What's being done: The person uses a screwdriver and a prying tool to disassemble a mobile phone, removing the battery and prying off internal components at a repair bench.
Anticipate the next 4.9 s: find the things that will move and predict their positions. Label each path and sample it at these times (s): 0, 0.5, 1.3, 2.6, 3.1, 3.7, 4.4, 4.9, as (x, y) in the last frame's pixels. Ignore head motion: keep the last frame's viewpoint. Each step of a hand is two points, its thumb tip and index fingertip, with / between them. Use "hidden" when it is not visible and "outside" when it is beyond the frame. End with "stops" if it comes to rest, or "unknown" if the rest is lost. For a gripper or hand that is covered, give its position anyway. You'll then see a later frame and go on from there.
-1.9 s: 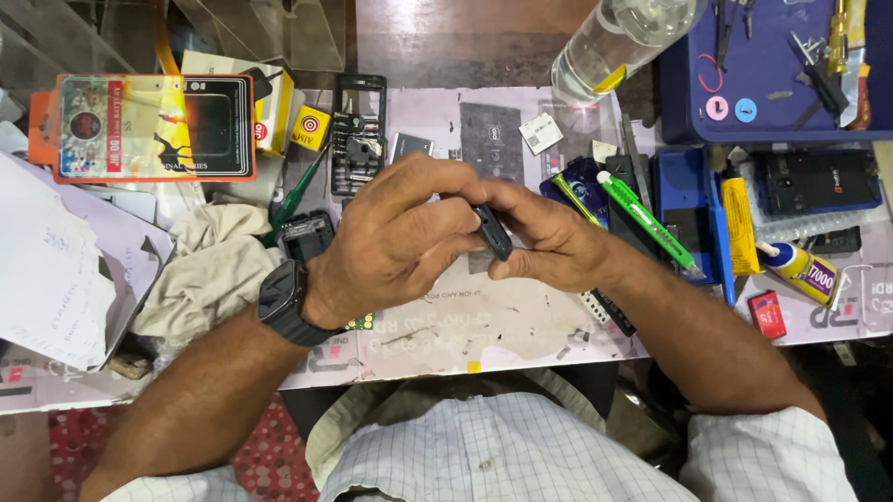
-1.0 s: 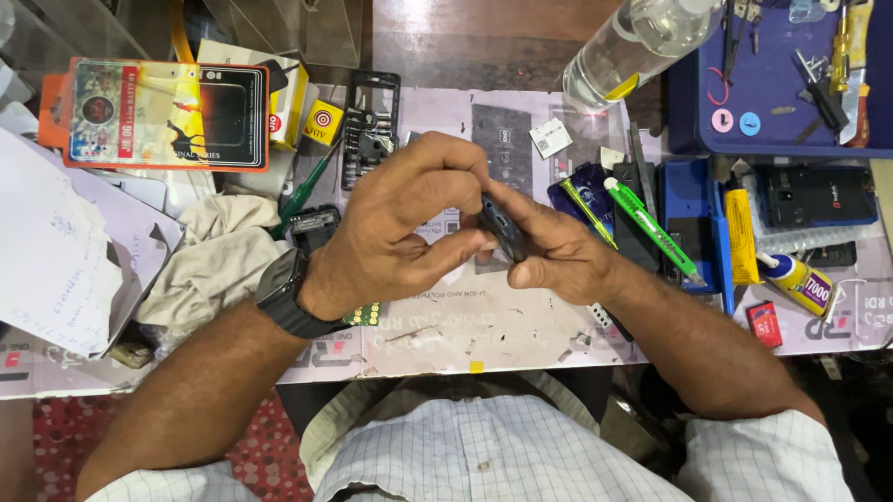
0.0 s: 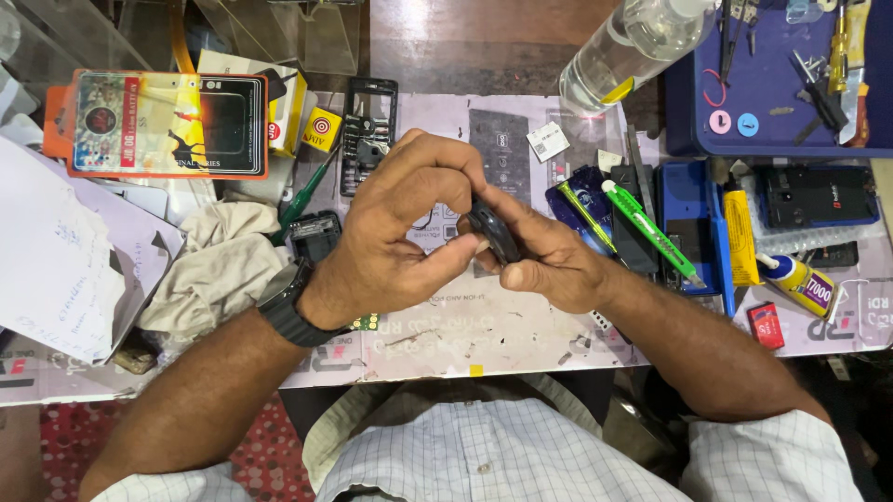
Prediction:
black keypad phone: (494, 230) (492, 229) (484, 225) (480, 227) (478, 207) (489, 223) (493, 232) (489, 232)
left hand: (475, 239)/(463, 210) (474, 239)/(462, 206) (501, 250)/(459, 205) (488, 242)/(452, 213) (487, 248)/(465, 239) (504, 252)/(455, 199) (509, 257)/(456, 209) (501, 254)/(458, 217)
right hand: (512, 281)/(475, 188) (506, 280)/(473, 187) (498, 274)/(473, 189) (482, 271)/(465, 197) (478, 255)/(474, 173) (497, 275)/(473, 190) (505, 278)/(492, 201) (500, 281)/(484, 207)

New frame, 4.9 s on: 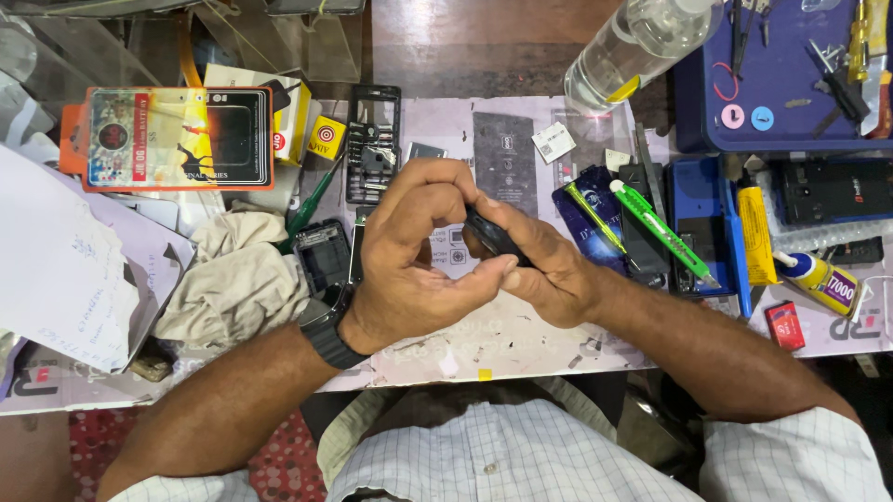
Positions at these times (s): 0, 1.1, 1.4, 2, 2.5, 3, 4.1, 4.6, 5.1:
black keypad phone: (493, 236) (489, 231) (485, 219) (485, 201) (489, 205) (473, 198) (465, 206) (481, 211) (490, 228)
left hand: (505, 258)/(460, 223) (501, 250)/(471, 214) (502, 246)/(467, 208) (494, 213)/(457, 204) (478, 206)/(461, 181) (470, 205)/(449, 191) (458, 209)/(443, 186) (471, 210)/(457, 193) (489, 220)/(472, 200)
right hand: (506, 284)/(487, 211) (495, 274)/(475, 198) (486, 266)/(493, 173) (497, 255)/(506, 174) (759, 230)/(781, 183) (807, 246)/(820, 232) (728, 275)/(741, 275) (725, 291)/(736, 276) (809, 316)/(807, 311)

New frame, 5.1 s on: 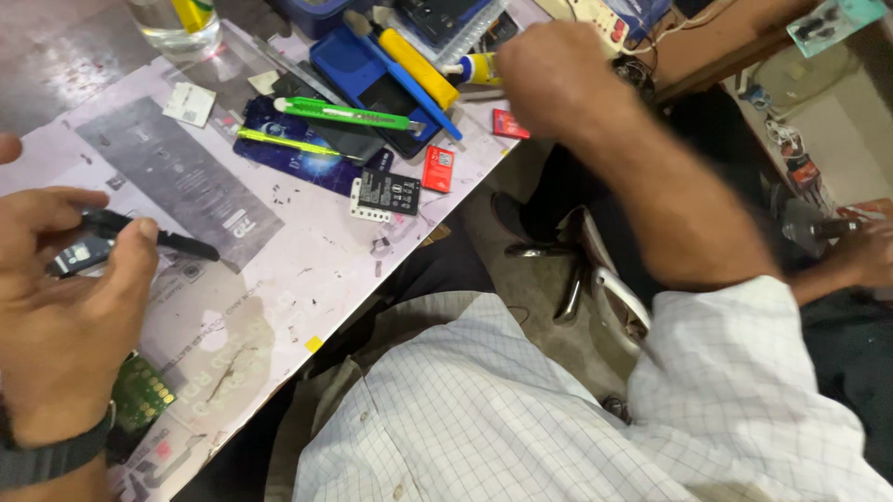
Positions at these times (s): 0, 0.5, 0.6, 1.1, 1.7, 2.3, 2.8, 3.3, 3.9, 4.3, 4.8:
black keypad phone: (151, 236) (128, 234) (127, 242) (98, 209) (106, 209) (105, 213) (107, 214) (109, 214) (171, 242) (105, 234) (68, 182)
long thin metal prying blade: (486, 95) (210, 50) (157, 56) (179, 68) (187, 75) (197, 135) (183, 124) (194, 136) (201, 141) (132, 20) (139, 127)
left hand: (142, 227)/(86, 226) (160, 225)/(89, 211) (154, 229)/(86, 220) (129, 209)/(68, 198) (135, 207)/(82, 197) (138, 200)/(78, 184) (138, 198)/(78, 186) (139, 201)/(80, 190) (142, 197)/(117, 205) (83, 187)/(48, 195) (48, 189)/outside
right hand: (531, 88)/(529, 84) (173, 134)/(169, 101) (125, 136)/(125, 105) (140, 157)/(143, 126) (136, 174)/(120, 158) (120, 183)/(112, 136) (118, 181)/(102, 146) (119, 184)/(103, 155) (132, 187)/(117, 162) (120, 98)/(121, 93) (161, 227)/(161, 196)

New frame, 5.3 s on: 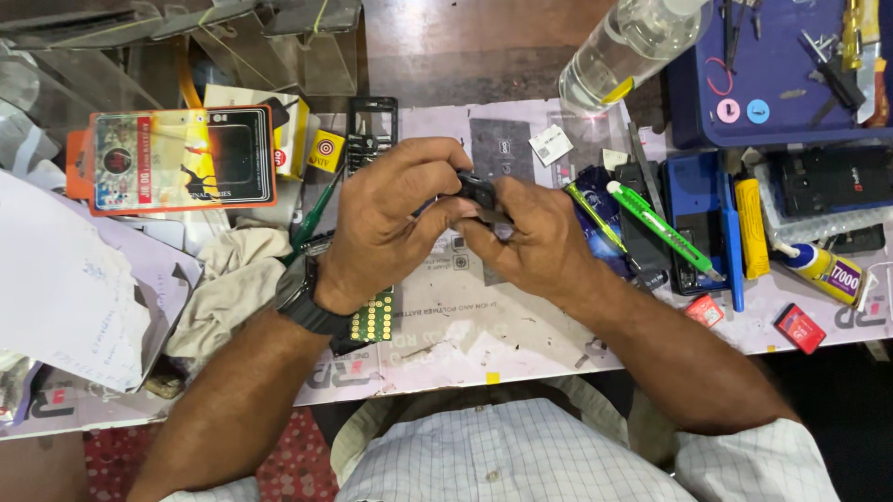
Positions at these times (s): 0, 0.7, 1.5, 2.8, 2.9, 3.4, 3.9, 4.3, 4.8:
long thin metal prying blade: (481, 216) (480, 212) (480, 215) (480, 216) (480, 216) (477, 221) (466, 231) (471, 236) (471, 239)
left hand: (469, 203)/(451, 186) (457, 195)/(462, 168) (452, 192)/(466, 168) (459, 202)/(468, 171) (464, 204)/(470, 169) (467, 211)/(472, 173) (477, 215)/(461, 186) stops
right hand: (463, 225)/(496, 214) (468, 215)/(488, 204) (465, 215)/(487, 204) (467, 219)/(486, 206) (469, 220)/(484, 202) stops

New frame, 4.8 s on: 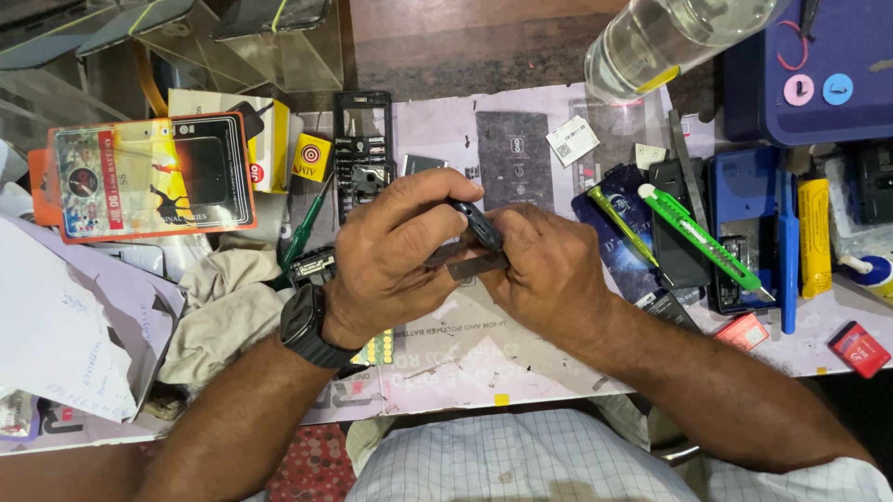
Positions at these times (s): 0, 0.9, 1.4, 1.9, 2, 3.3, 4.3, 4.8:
black keypad phone: (477, 224) (481, 232) (479, 225) (477, 219) (475, 218) (478, 228) (459, 231) (467, 226)
long thin metal prying blade: (479, 265) (481, 263) (482, 258) (485, 256) (485, 257) (658, 223) (611, 259) (588, 300)
left hand: (487, 251)/(460, 221) (493, 254)/(467, 222) (497, 260)/(472, 220) (502, 255)/(485, 230) (498, 255)/(482, 227) (490, 239)/(457, 196) (481, 238)/(463, 213) (489, 230)/(473, 201)
right hand: (475, 251)/(491, 219) (485, 248)/(493, 219) (489, 248)/(495, 218) (494, 246)/(497, 216) (497, 245)/(499, 221) (581, 229)/(545, 208) (513, 239)/(535, 222) (503, 239)/(524, 234)

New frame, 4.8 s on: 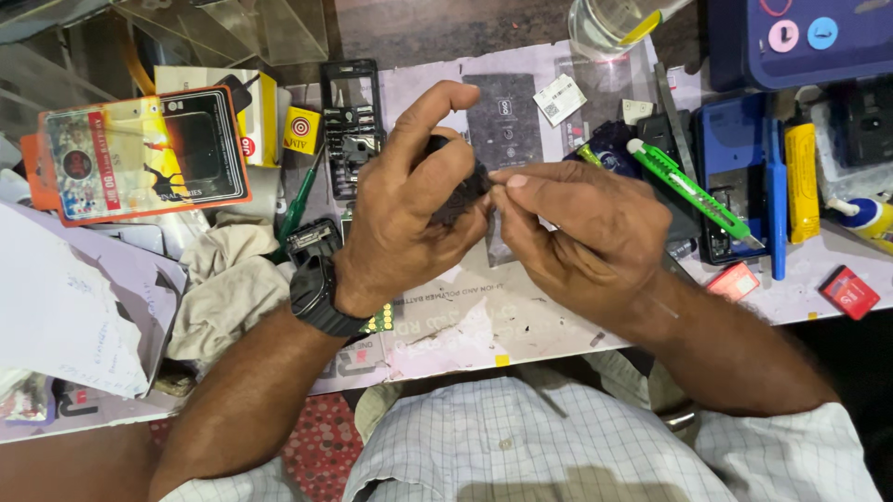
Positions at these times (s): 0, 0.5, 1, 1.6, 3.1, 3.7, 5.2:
long thin metal prying blade: (586, 251) (611, 229) (599, 222) (600, 234) (571, 202) (580, 197) (583, 188)
left hand: (484, 193)/(468, 159) (490, 196)/(466, 169) (490, 192)/(465, 159) (485, 195)/(464, 158) (473, 165)/(445, 148) (466, 160)/(436, 127) (454, 151)/(419, 144)

